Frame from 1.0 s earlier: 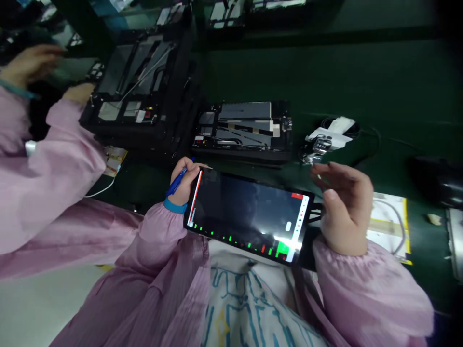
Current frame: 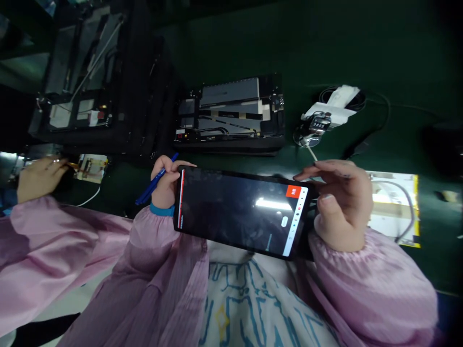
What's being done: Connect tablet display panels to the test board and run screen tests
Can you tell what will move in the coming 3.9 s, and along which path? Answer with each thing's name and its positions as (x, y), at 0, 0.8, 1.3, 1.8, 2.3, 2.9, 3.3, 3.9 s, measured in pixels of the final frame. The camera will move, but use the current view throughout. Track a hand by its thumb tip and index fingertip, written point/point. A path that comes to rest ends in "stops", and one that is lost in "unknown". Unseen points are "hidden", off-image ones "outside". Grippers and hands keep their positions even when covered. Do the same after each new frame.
tablet display panel: (240, 212) (238, 215) (237, 216) (236, 212) (231, 209) stops
right hand: (315, 197)/(316, 168) (304, 197)/(308, 170) (287, 201)/(295, 172) (282, 243)/(305, 204) (338, 219)/(377, 193) (345, 192)/(364, 173) (355, 201)/(339, 197) (340, 199)/(328, 196)

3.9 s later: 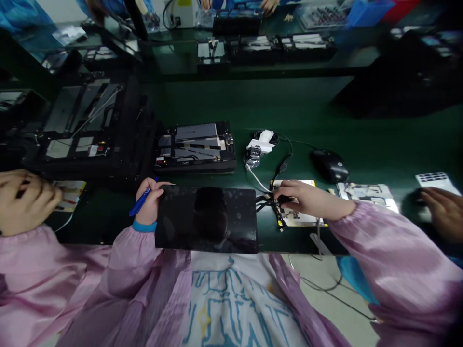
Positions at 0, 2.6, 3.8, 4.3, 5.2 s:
blue pen: (143, 199) (149, 269) (213, 243) (200, 232) (140, 235)
tablet display panel: (207, 219) (206, 232) (211, 223) (211, 225) (213, 217)
left hand: (163, 191)/(154, 190) (169, 270)/(158, 263) (235, 248)/(231, 250) (227, 233)/(215, 232) (151, 215)/(155, 215)
right hand: (280, 203)/(274, 202) (233, 239)/(231, 216) (253, 164)/(251, 166) (234, 238)/(230, 240) (266, 218)/(274, 189)

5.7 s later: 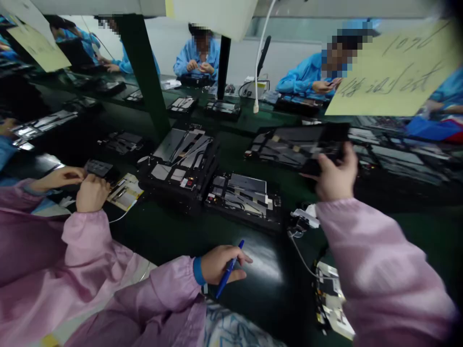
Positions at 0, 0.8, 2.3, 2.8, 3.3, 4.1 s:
blue pen: (229, 269) (228, 264) (227, 266) (222, 265) (222, 263) (192, 241)
tablet display panel: (297, 150) (242, 140) (242, 140) (242, 140) hidden hidden
tablet display panel: (394, 154) (371, 155) (346, 147) (251, 186) (246, 185) (246, 185)
tablet display panel: hidden hidden hidden (334, 155) (315, 151) (258, 295)
left hand: (247, 280)/(242, 269) (239, 269)/(242, 264) (243, 268)/(239, 264) (243, 261)/(242, 262) (243, 259)/(240, 261) (210, 235)/(203, 233)
right hand: (290, 157)/(295, 143) (434, 156)/(454, 156) (399, 160)/(398, 162) (292, 210)/(292, 201) (354, 161)/(351, 163) (293, 329)/(288, 299)

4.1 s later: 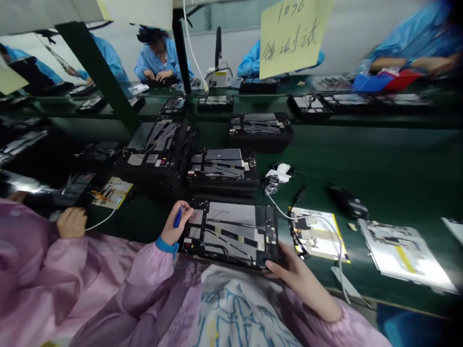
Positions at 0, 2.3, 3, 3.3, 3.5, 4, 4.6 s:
blue pen: (179, 217) (170, 233) (255, 214) (264, 222) (285, 236) (298, 223) (296, 229)
tablet display panel: (230, 233) (236, 234) (257, 224) (257, 230) (257, 224) (262, 224) (255, 225)
left hand: (192, 208)/(188, 209) (182, 216)/(173, 222) (259, 215)/(255, 212) (268, 223)/(268, 220) (286, 232)/(286, 232) (302, 222)/(300, 220) (296, 222)/(296, 225)

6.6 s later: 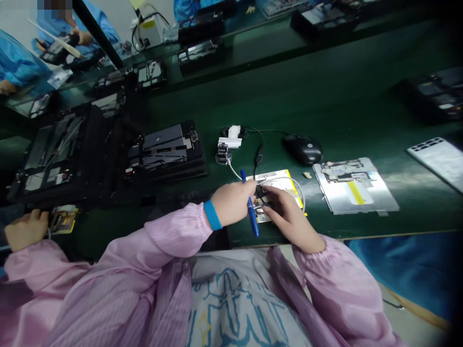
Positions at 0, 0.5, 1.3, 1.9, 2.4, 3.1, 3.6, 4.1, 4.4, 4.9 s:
blue pen: (250, 205) (249, 211) (240, 208) stops
left hand: (251, 197)/(250, 197) (251, 205)/(251, 208) (239, 202)/(243, 208) (239, 204)/(243, 209) (240, 202)/(243, 209) (240, 203)/(243, 209) stops
right hand: (261, 208)/(260, 188) (266, 208)/(261, 194) (264, 207)/(260, 207) (263, 208)/(256, 203) (261, 208)/(255, 202) (256, 210)/(254, 202) (265, 206)/(260, 204) (263, 207)/(256, 202) stops

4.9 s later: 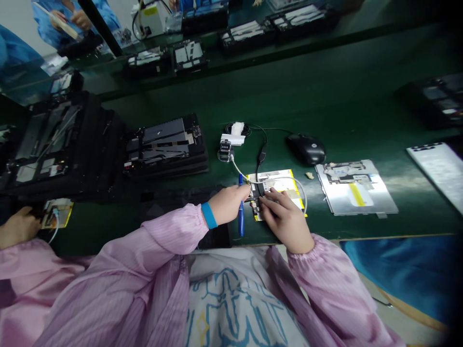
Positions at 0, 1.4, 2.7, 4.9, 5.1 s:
blue pen: (241, 206) (139, 207) (127, 214) stops
tablet display panel: (187, 218) (182, 221) (174, 231) (182, 232) (182, 230)
left hand: (238, 201)/(242, 205) (149, 198)/(142, 201) (140, 198)/(135, 205) (142, 208)/(133, 205) (142, 207)/(133, 204)
right hand: (263, 207)/(256, 199) (258, 197)/(260, 189) (194, 243)/(188, 222) (199, 241)/(194, 242) (183, 265)/(171, 257)

